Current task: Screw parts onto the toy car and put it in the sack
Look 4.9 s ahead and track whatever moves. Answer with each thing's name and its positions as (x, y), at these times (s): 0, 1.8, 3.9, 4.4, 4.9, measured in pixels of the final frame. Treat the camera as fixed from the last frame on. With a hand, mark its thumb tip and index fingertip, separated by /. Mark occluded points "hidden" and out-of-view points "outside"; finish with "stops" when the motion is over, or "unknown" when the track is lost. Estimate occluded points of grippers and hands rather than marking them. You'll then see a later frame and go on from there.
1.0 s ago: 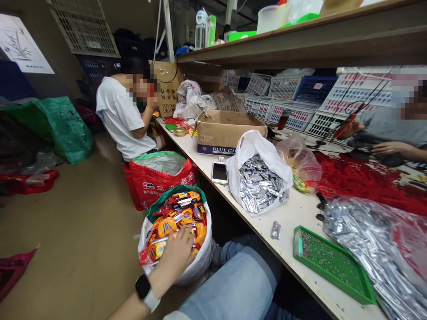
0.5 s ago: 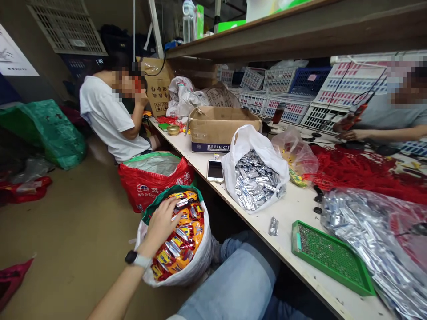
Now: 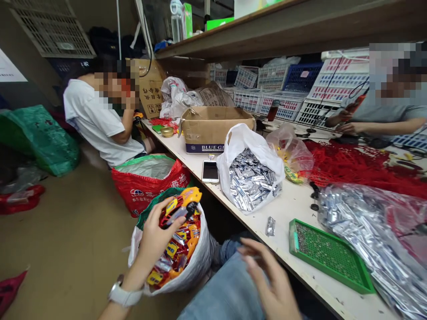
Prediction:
white and green sack of toy cars: (175, 243) (175, 243) (171, 242) (135, 261) (141, 269)
orange toy car with black underside: (181, 207) (244, 284) (213, 263) stops
left hand: (183, 217)/(173, 201) (164, 227)/(164, 217) (147, 230)/(139, 234) (73, 239)/(71, 251) unknown
right hand: (232, 257)/(228, 238) (246, 279)/(244, 268) (198, 224)/(200, 229) (203, 218)/(213, 232) (188, 245)/(192, 252)

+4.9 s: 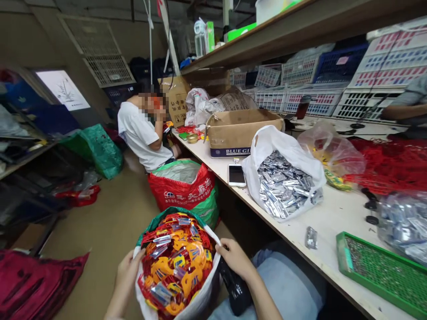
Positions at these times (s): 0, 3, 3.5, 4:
white and green sack of toy cars: (177, 265) (181, 261) (181, 254) (124, 298)

